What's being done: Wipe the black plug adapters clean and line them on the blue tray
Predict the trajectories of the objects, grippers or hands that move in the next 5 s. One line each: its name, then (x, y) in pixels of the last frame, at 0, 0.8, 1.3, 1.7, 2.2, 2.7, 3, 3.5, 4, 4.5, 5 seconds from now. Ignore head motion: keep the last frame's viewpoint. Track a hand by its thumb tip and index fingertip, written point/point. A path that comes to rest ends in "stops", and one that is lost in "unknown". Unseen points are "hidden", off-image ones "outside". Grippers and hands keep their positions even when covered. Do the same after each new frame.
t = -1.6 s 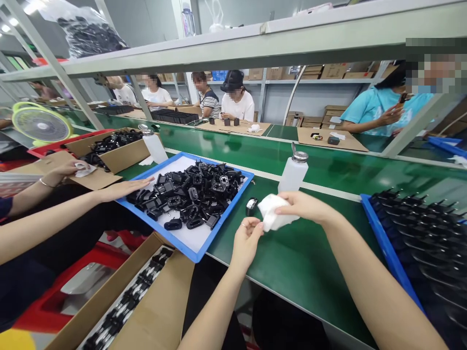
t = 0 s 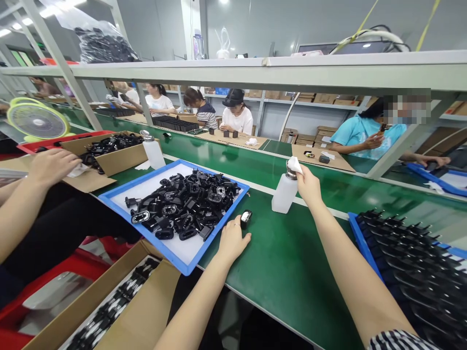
white wiping cloth: (294, 165) (295, 166) (310, 172) (263, 214) (244, 221) (271, 217) (269, 214) (246, 228) (278, 229) (279, 238) (279, 238)
black two-pin plug cap: hidden hidden hidden hidden hidden hidden hidden hidden hidden (212, 230) (258, 211)
left hand: (248, 232)/(240, 215) (248, 232)/(240, 214) (251, 225)/(242, 214) (253, 228)/(249, 221) (246, 227)/(248, 226) (254, 229)/(251, 223) (254, 229)/(251, 225) (251, 227)/(250, 225) (181, 236)/(182, 233) (202, 235)/(204, 234) (248, 234)/(241, 215)
right hand: (298, 172)/(292, 163) (299, 174)/(291, 166) (309, 171)/(301, 166) (264, 213)/(258, 210) (250, 228)/(240, 220) (276, 215)/(270, 209) (271, 214)/(265, 210) (252, 231)/(242, 225) (280, 218)/(282, 210) (265, 219)/(258, 219) (255, 216)/(253, 212)

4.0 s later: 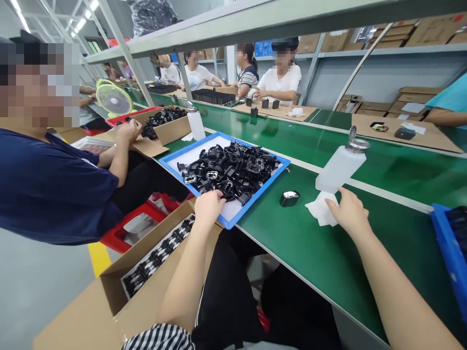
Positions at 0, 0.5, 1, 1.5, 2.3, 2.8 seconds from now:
black two-pin plug cap: hidden (253, 196) (303, 185) (305, 193) (296, 194) (298, 192)
left hand: (223, 198)/(223, 196) (244, 199)/(244, 198) (287, 206)/(281, 188) (306, 211)/(291, 191) (301, 205)/(294, 188) (301, 204)/(292, 188)
right hand: (327, 196)/(331, 188) (312, 192)/(302, 193) (299, 189)/(296, 186) (301, 186)/(303, 186) (292, 193)/(289, 191) (297, 195)/(298, 197)

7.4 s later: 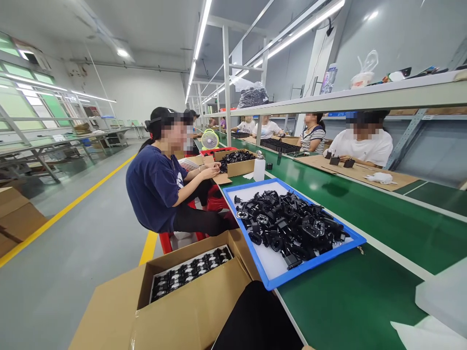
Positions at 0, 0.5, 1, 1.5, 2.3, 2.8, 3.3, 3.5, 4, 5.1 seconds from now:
white wiping cloth: (427, 336) (427, 336) (427, 336) (427, 336) (427, 336) (427, 336) (427, 336) (436, 349) outside (449, 345)

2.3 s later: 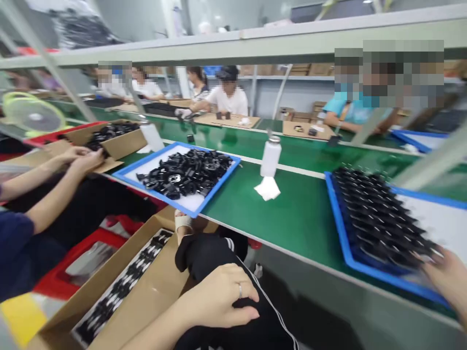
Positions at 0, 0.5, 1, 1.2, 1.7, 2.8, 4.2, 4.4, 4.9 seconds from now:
white wiping cloth: (267, 189) (267, 189) (267, 189) (265, 188) (269, 189) (266, 183) (290, 133) (276, 133) (273, 135)
black adapter body: hidden (199, 136) (199, 136) (199, 136) (199, 136) (199, 136) (246, 143) (250, 143) (244, 150)
left hand: (254, 313)/(256, 305) (213, 222)/(219, 231) (212, 214)/(219, 223) (229, 213)/(232, 222) (262, 184)/(259, 182) (266, 174)/(264, 176) (246, 144)/(241, 143) (251, 147)/(248, 147) (245, 156)/(241, 155)

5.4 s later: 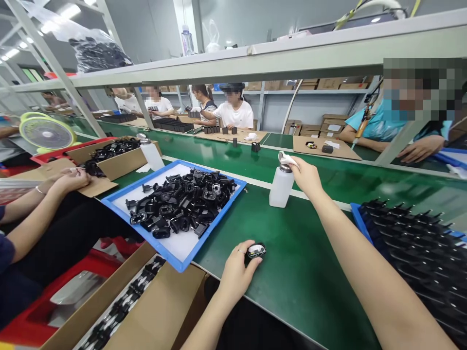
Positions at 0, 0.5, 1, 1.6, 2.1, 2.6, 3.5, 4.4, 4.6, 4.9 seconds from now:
white wiping cloth: (288, 159) (286, 163) (288, 160) (281, 207) (254, 256) (318, 268) (324, 260) stops
black two-pin plug cap: hidden hidden hidden hidden hidden hidden (198, 228) (257, 249) stops
left hand: (255, 257)/(254, 243) (257, 258)/(252, 239) (258, 260)/(252, 238) (257, 260)/(247, 234) (253, 262)/(235, 228) (241, 256)/(237, 231) (206, 225)/(197, 229) (262, 254)/(259, 247) (262, 256)/(260, 246) (259, 263)/(255, 244)
right hand: (291, 164)/(284, 158) (290, 165)/(284, 157) (290, 165)/(283, 159) (283, 206)/(277, 203) (258, 262)/(244, 251) (316, 261)/(320, 251) (320, 271)/(327, 256) (266, 256)/(259, 237) (261, 254)/(255, 242) (264, 253)/(259, 249)

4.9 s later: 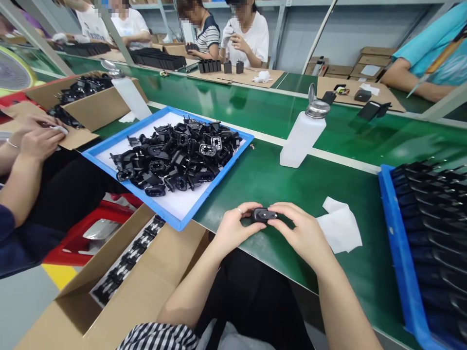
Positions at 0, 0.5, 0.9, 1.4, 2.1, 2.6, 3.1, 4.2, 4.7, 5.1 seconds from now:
white wiping cloth: (340, 226) (340, 226) (340, 226) (340, 226) (340, 226) (340, 226) (340, 226) (340, 226) (331, 222) (320, 219)
black adapter body: (263, 218) (264, 219) (265, 219) (266, 219) (264, 218) (265, 220) (275, 245) hidden hidden hidden
black two-pin plug cap: (263, 213) (264, 215) (265, 214) (266, 214) (264, 214) (265, 215) (276, 241) hidden hidden hidden
left hand: (264, 225)/(261, 206) (263, 228)/(263, 204) (261, 222)/(264, 210) (260, 221)/(260, 214) (256, 222)/(258, 210) (251, 219)/(252, 221) (265, 243)/(271, 235) (265, 243)/(268, 248) (233, 236)/(238, 242) (250, 240)/(255, 242)
right hand: (271, 217)/(265, 212) (269, 223)/(268, 205) (269, 222)/(267, 212) (269, 221)/(269, 219) (270, 221)/(264, 212) (272, 223)/(265, 219) (275, 255)/(274, 236) unknown

